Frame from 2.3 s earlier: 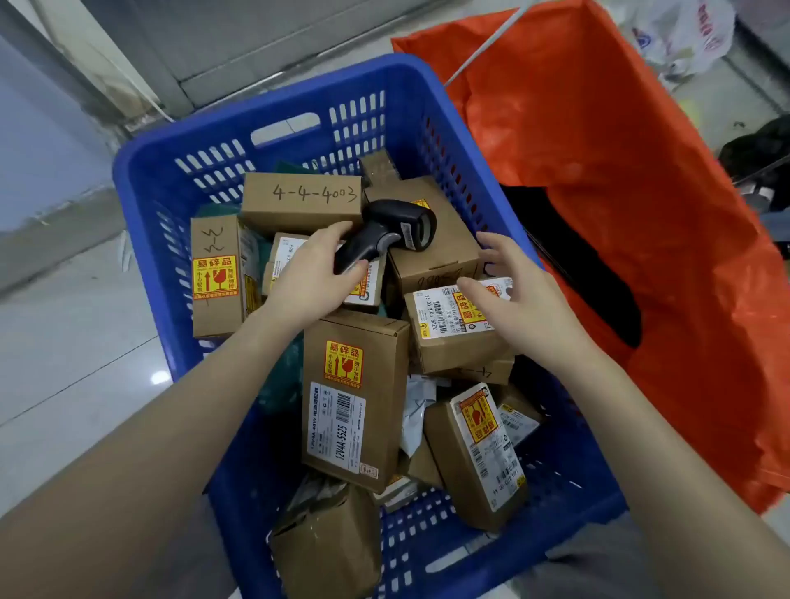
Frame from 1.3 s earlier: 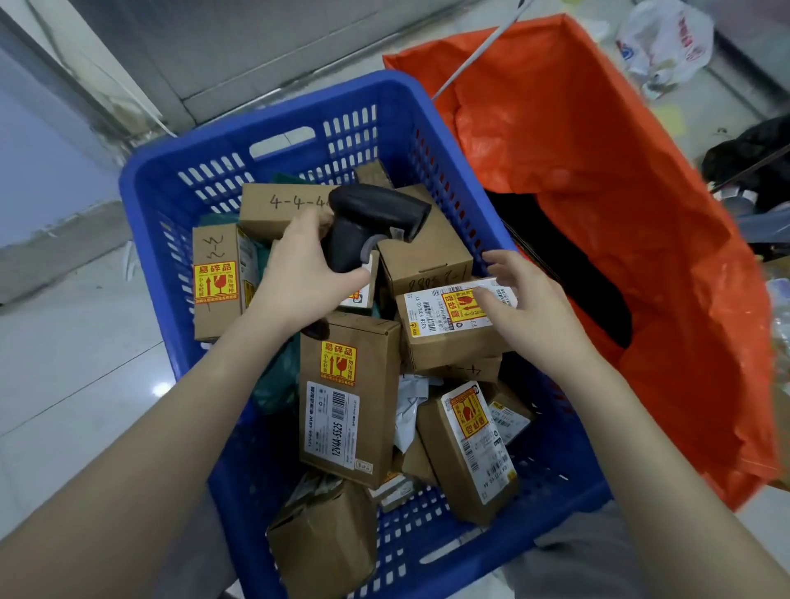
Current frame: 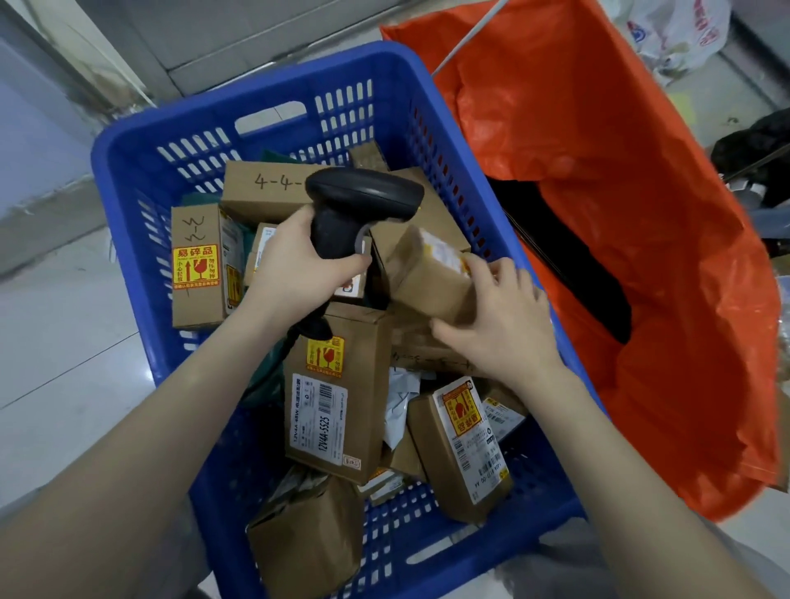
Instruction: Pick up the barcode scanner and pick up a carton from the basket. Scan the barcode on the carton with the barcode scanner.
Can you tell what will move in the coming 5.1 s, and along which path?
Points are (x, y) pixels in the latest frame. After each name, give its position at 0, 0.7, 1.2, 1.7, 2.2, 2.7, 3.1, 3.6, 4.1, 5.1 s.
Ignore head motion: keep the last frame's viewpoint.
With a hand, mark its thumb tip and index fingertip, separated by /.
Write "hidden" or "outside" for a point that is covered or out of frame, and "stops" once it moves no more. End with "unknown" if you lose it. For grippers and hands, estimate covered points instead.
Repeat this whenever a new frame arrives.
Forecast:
black barcode scanner: (348, 216) (348, 213) (334, 199) (345, 200) (354, 202) (338, 202) (337, 203) (337, 207) (339, 208) (329, 208)
oblong taped carton with fragile stickers: (438, 277) (461, 244) (444, 240) (433, 256) (450, 245) (476, 231) (473, 234) (463, 241) (464, 241) (473, 236)
left hand: (370, 250)/(347, 214) (389, 248)/(371, 221) (377, 229)/(367, 204) (385, 233)/(377, 203) (373, 202)/(375, 192) (372, 200)/(372, 215) (375, 206)/(379, 220) (379, 209)/(374, 232) (385, 214)/(371, 240) (376, 214)/(365, 234)
right hand: (431, 318)/(463, 251) (499, 211)/(488, 226) (494, 227)/(470, 237) (459, 230)/(433, 242) (461, 229)/(446, 231) (489, 223)/(471, 210) (486, 230)/(467, 212) (475, 237)/(456, 224) (474, 235)/(455, 225) (482, 230)/(467, 220)

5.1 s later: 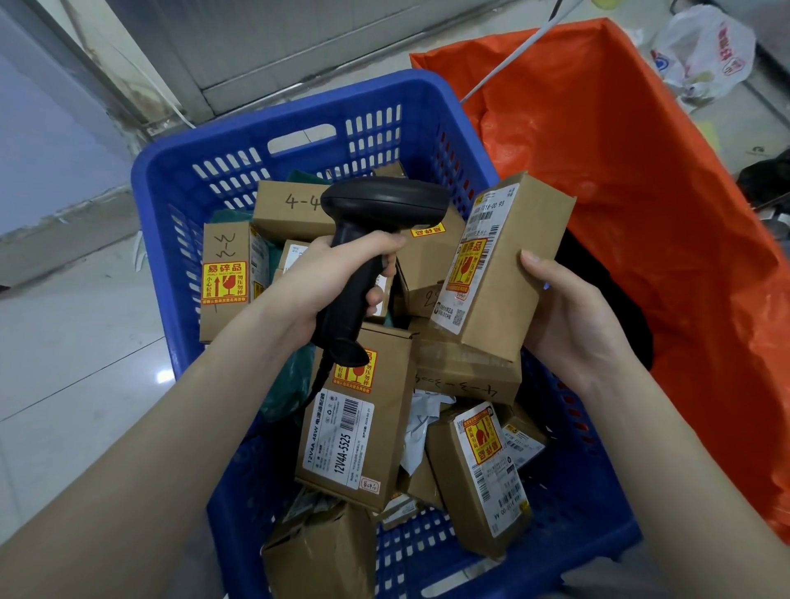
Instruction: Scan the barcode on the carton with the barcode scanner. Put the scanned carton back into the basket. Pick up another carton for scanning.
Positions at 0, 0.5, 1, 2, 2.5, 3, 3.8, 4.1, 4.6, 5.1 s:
black barcode scanner: (364, 235) (365, 234) (361, 241) (355, 247) (331, 269) (300, 304) (300, 289) (287, 251) (306, 217) (312, 216)
oblong taped carton with fragile stickers: (502, 264) (486, 292) (466, 324) (461, 313) (468, 322) stops
flat carton labeled 12V4A-5525: (357, 414) (357, 414) (357, 414) (357, 414) (357, 414) (357, 414) (351, 387) (360, 356) (398, 304) (460, 236)
left hand: (410, 241)/(398, 261) (406, 235)/(404, 240) (394, 242)/(389, 246) (386, 253)/(382, 253) (369, 280)/(357, 278) (336, 319)/(327, 311) (337, 299)/(327, 293) (325, 258)/(319, 253) (347, 229)/(344, 226) (351, 225)/(353, 229)
right hand: (514, 260)/(496, 247) (474, 277)/(493, 247) (444, 330)/(469, 263) (444, 332)/(457, 265) (400, 330)/(402, 304) (393, 358)/(403, 344) (372, 356)/(400, 330) (392, 310)/(404, 270) (444, 255)/(467, 237) (520, 230)/(538, 231)

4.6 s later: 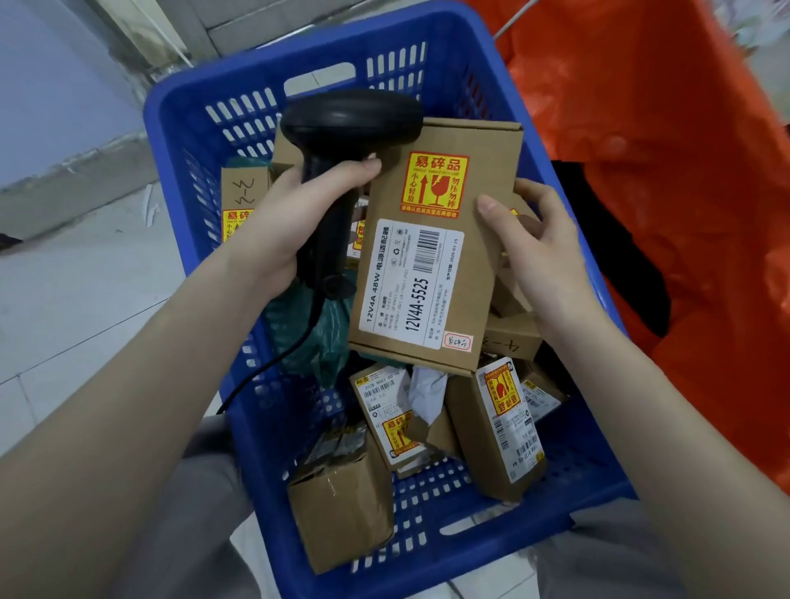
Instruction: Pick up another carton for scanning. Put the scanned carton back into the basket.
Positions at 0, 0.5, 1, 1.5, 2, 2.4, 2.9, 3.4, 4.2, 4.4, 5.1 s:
black barcode scanner: (337, 153) (342, 152) (361, 165) (338, 151) (352, 150) (370, 165) (371, 167) (370, 168) (358, 153) (361, 160) (365, 194)
flat carton labeled 12V4A-5525: (434, 245) (501, 175) (513, 156) (484, 140) (477, 155) (499, 146) (501, 148) (501, 149) (480, 201) (436, 283) (410, 334)
left hand: (381, 165)/(374, 166) (385, 161)/(383, 171) (402, 176)/(393, 169) (377, 159)/(366, 153) (393, 154)/(370, 150) (406, 176)/(399, 182) (411, 177)/(398, 193) (414, 182)/(399, 199) (403, 166)/(385, 153) (403, 175)/(386, 163) (400, 205)/(388, 199)
right hand: (482, 196)/(503, 180) (564, 170)/(579, 175) (536, 183)/(562, 170) (561, 164)/(555, 166) (497, 216)/(533, 194) (495, 207)/(541, 186) (498, 206)/(543, 185) (498, 206)/(545, 183) (575, 153)/(565, 152) (491, 193)/(484, 188) (430, 259)/(452, 240)

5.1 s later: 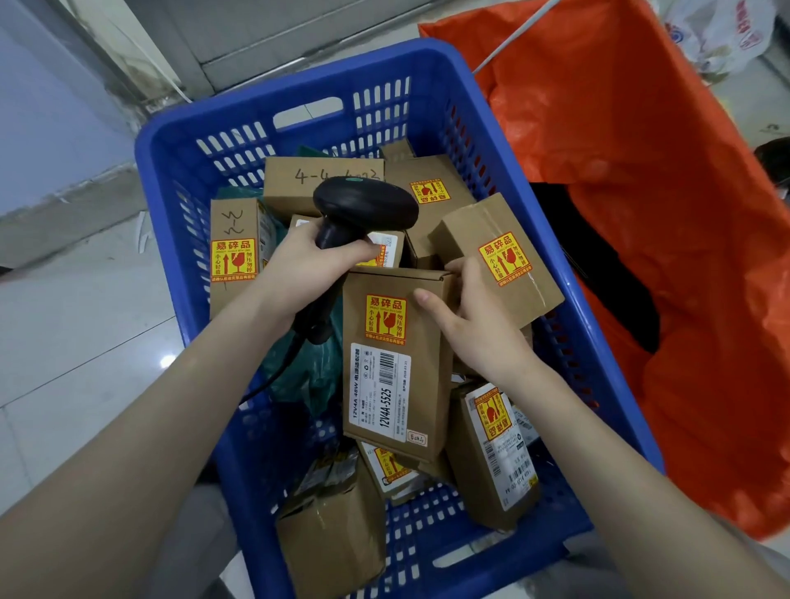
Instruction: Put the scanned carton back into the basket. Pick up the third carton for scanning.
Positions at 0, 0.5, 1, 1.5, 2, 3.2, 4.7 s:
black barcode scanner: (349, 226) (342, 228) (327, 217) (295, 218) (288, 205) (360, 180) (380, 203)
flat carton labeled 12V4A-5525: (397, 361) (377, 379) (376, 385) stops
small carton with white shipping label: (349, 249) (349, 249) (349, 249) (318, 251) (312, 245) (451, 213) (499, 223)
left hand: (383, 236)/(372, 230) (373, 239)/(358, 229) (360, 231)/(347, 221) (332, 230)/(327, 227) (320, 218)/(317, 213) (413, 210)/(382, 180) (420, 211)/(406, 216)
right hand: (415, 287)/(437, 267) (407, 312)/(415, 269) (401, 273)/(415, 217) (348, 276)/(364, 213) (343, 280)/(355, 209) (426, 272)/(500, 210) (482, 220)/(536, 211)

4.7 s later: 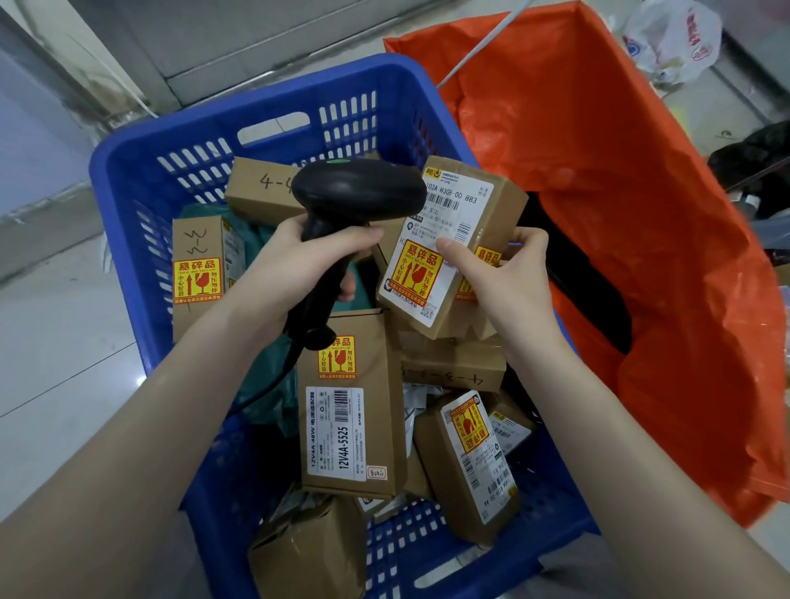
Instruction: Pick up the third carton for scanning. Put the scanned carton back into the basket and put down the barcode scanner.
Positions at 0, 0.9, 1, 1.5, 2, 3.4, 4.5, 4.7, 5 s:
black barcode scanner: (342, 221) (344, 225) (344, 225) (340, 224) (334, 216) (213, 191) (315, 222) (355, 262) (388, 286)
small carton with white shipping label: (449, 246) (452, 247) (452, 248) (453, 247) (446, 239) (326, 277) (325, 260) stops
left hand: (382, 229)/(371, 233) (384, 236)/(378, 241) (386, 236)/(378, 244) (379, 236)/(371, 243) (372, 225)/(367, 233) (243, 193)/(232, 194) (335, 250)/(327, 240) (378, 293)/(369, 240) (399, 316)/(400, 262)
right hand: (446, 235)/(499, 224) (446, 236)/(502, 224) (446, 236)/(503, 224) (447, 237)/(503, 226) (446, 230)/(486, 209) (306, 250)/(311, 231) (364, 233)/(395, 117) (382, 302)/(384, 184) (396, 322)/(399, 234)

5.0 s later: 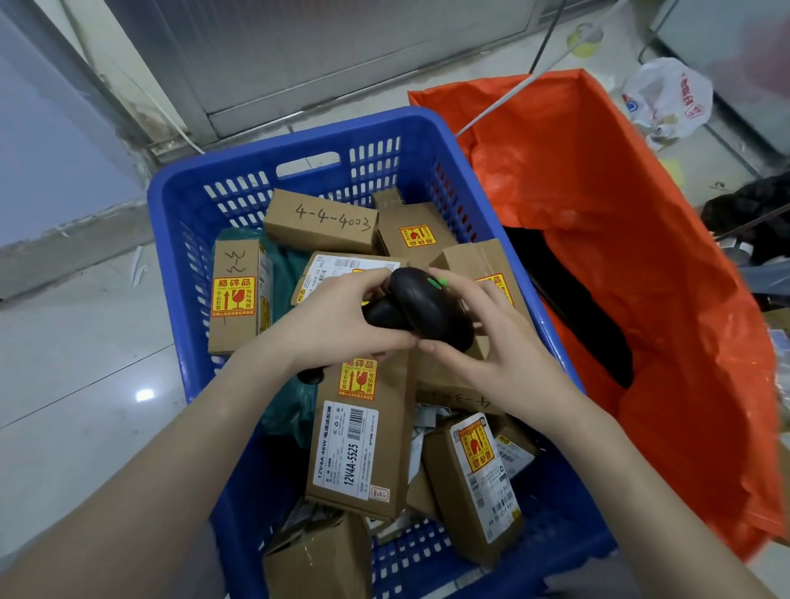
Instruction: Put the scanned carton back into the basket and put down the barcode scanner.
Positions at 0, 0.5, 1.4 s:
black barcode scanner: (412, 309) (425, 342) (411, 341)
left hand: (420, 336)/(422, 288) (383, 388)/(383, 338) (370, 365)/(377, 317)
right hand: (420, 341)/(425, 264) (457, 338)/(467, 318) (447, 349)/(456, 316)

